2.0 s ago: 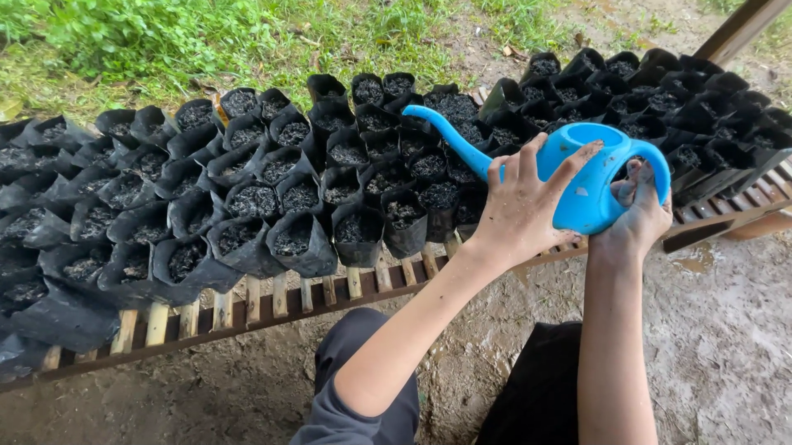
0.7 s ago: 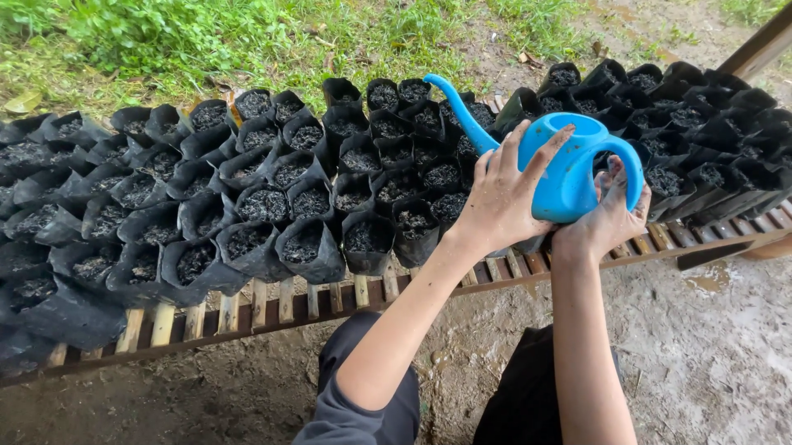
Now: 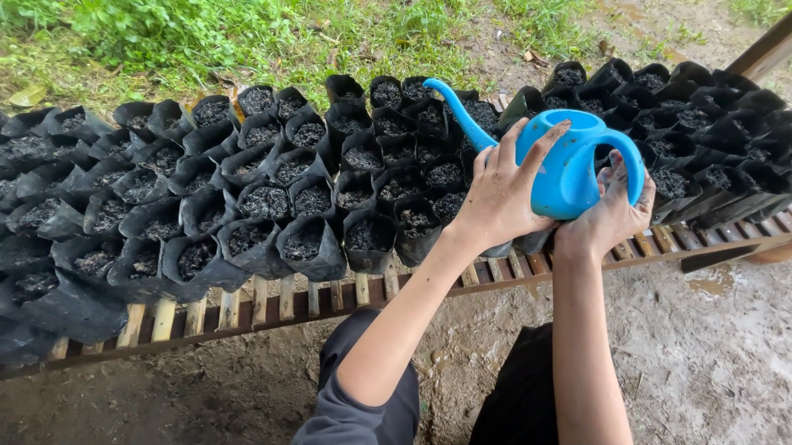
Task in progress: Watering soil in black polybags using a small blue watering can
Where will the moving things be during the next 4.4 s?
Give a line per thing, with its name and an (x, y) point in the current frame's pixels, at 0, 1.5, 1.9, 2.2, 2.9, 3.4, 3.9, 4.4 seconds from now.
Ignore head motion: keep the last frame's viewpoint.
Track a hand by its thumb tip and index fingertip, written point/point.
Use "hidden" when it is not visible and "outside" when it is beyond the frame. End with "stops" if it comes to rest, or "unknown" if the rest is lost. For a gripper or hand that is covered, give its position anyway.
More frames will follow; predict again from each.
small blue watering can: (559, 166) (594, 146) (591, 153) (595, 151) (583, 167) (592, 177) (547, 165) (428, 128)
left hand: (564, 221)/(562, 128) (582, 207)/(613, 96) (587, 207)/(610, 101) (593, 207)/(616, 99) (580, 230)/(594, 128) (585, 229)/(608, 137) (559, 224)/(562, 125) (458, 170)/(414, 85)
right hand: (627, 162)/(629, 159) (673, 146)/(657, 142) (662, 145)/(648, 149) (671, 144)/(659, 146) (658, 166)/(662, 161) (669, 171)/(660, 176) (612, 154)/(608, 149) (482, 105)/(482, 98)

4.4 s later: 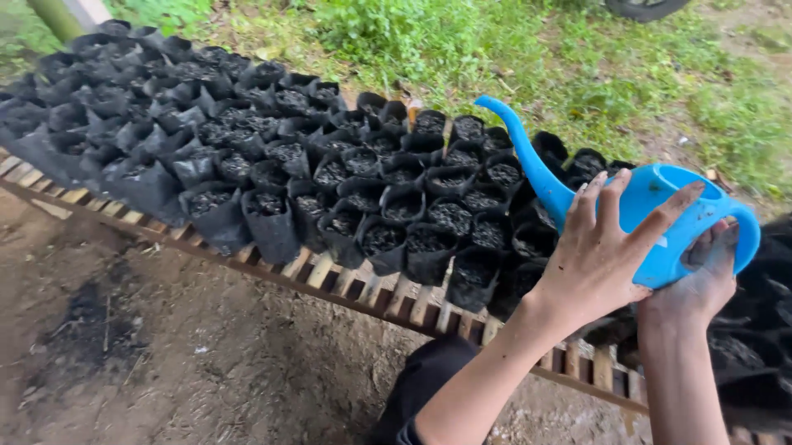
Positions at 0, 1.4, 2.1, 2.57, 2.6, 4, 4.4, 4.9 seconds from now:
small blue watering can: (651, 225) (456, 159) (461, 164) (452, 166) (450, 166) (501, 163) stops
left hand: (658, 276)/(690, 192) (480, 176)/(430, 120) (486, 181)/(440, 123) (470, 174)/(423, 133) (467, 172)/(421, 133) (516, 183)/(472, 116) stops
right hand: (732, 230)/(719, 220) (514, 139)/(507, 144) (521, 147)/(513, 151) (511, 143)/(505, 151) (509, 142)/(502, 150) (555, 147)/(553, 149) stops

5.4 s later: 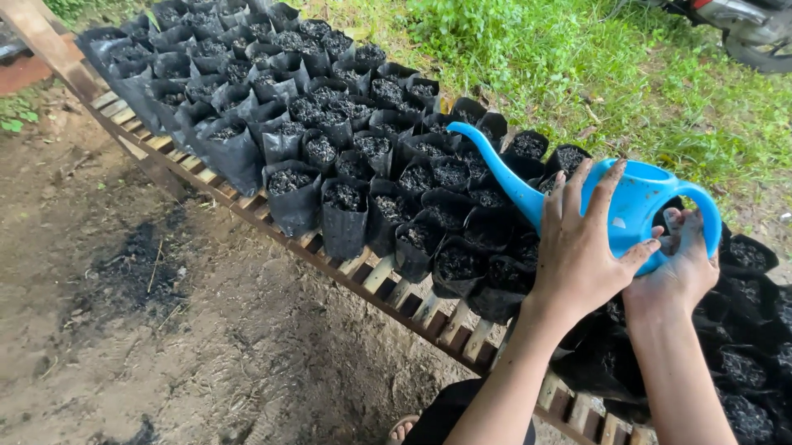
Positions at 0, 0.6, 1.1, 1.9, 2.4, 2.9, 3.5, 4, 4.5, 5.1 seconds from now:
small blue watering can: (625, 216) (626, 218) (624, 216) (634, 221) (617, 226) (610, 236) (611, 244) (612, 247) (748, 304) outside
left hand: (656, 243)/(621, 163) (659, 242)/(621, 164) (656, 243)/(619, 164) (676, 254)/(648, 169) (658, 245)/(621, 161) (656, 248)/(606, 166) (681, 251)/(614, 185) (682, 253)/(616, 187) outside outside
right hand: (694, 213)/(687, 212) (697, 212)/(689, 210) (695, 210)/(691, 205) (703, 222)/(693, 218) (679, 222)/(680, 219) (676, 242)/(672, 239) (667, 248)/(670, 244) (671, 255)/(666, 243) outside outside

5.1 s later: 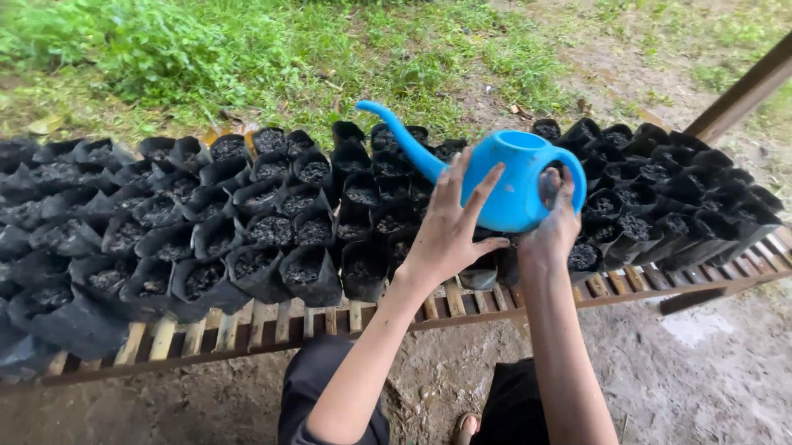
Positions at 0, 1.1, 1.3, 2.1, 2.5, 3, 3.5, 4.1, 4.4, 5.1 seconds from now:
small blue watering can: (507, 182) (562, 204) (557, 200) (558, 202) (567, 211) (575, 217) (574, 219) (570, 218) (569, 218) (585, 224)
left hand: (509, 240)/(502, 165) (535, 250)/(564, 164) (526, 248)/(558, 161) (536, 247)/(554, 172) (549, 258)/(564, 181) (547, 264)/(573, 189) (550, 267)/(571, 189) (551, 268)/(568, 188) (550, 267)/(566, 187) (573, 277)/(585, 196)
right hand: (571, 178)/(562, 169) (620, 210)/(618, 198) (615, 205)/(617, 197) (616, 192)/(610, 210) (628, 199)/(621, 214) (640, 203)/(632, 218) (638, 201)/(632, 215) (634, 199)/(630, 214) (635, 200)/(629, 216) (656, 207)/(647, 223)

